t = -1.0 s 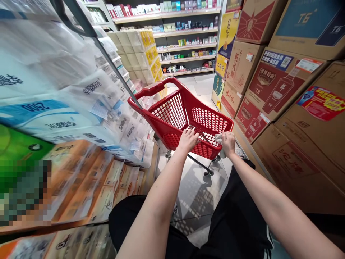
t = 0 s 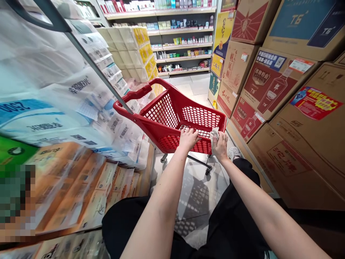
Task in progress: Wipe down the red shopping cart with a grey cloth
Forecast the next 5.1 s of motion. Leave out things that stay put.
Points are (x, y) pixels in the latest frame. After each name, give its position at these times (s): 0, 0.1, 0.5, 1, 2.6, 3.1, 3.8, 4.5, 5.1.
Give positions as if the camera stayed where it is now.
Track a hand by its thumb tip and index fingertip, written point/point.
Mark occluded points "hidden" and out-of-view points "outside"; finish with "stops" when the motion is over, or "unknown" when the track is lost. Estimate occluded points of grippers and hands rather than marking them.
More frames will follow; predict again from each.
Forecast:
red shopping cart: (175, 121) (175, 121) (173, 120) (173, 120) (175, 124) (175, 125) (172, 126) stops
grey cloth: (215, 136) (215, 142) (214, 147) (209, 149) (211, 154) (220, 142) (215, 138) (214, 134) (201, 137)
left hand: (202, 138)/(197, 135) (202, 137)/(197, 135) (199, 138)/(197, 135) (199, 137)/(198, 135) (203, 137)/(201, 136) (203, 137)/(201, 135) (183, 135)/(184, 135) stops
right hand: (216, 139)/(217, 132) (217, 140)/(218, 134) (220, 145)/(223, 143) (217, 146)/(219, 146) (214, 150)/(214, 150) (222, 143)/(220, 136) (217, 136)/(215, 134) (216, 135)/(215, 133) (203, 137)/(203, 131)

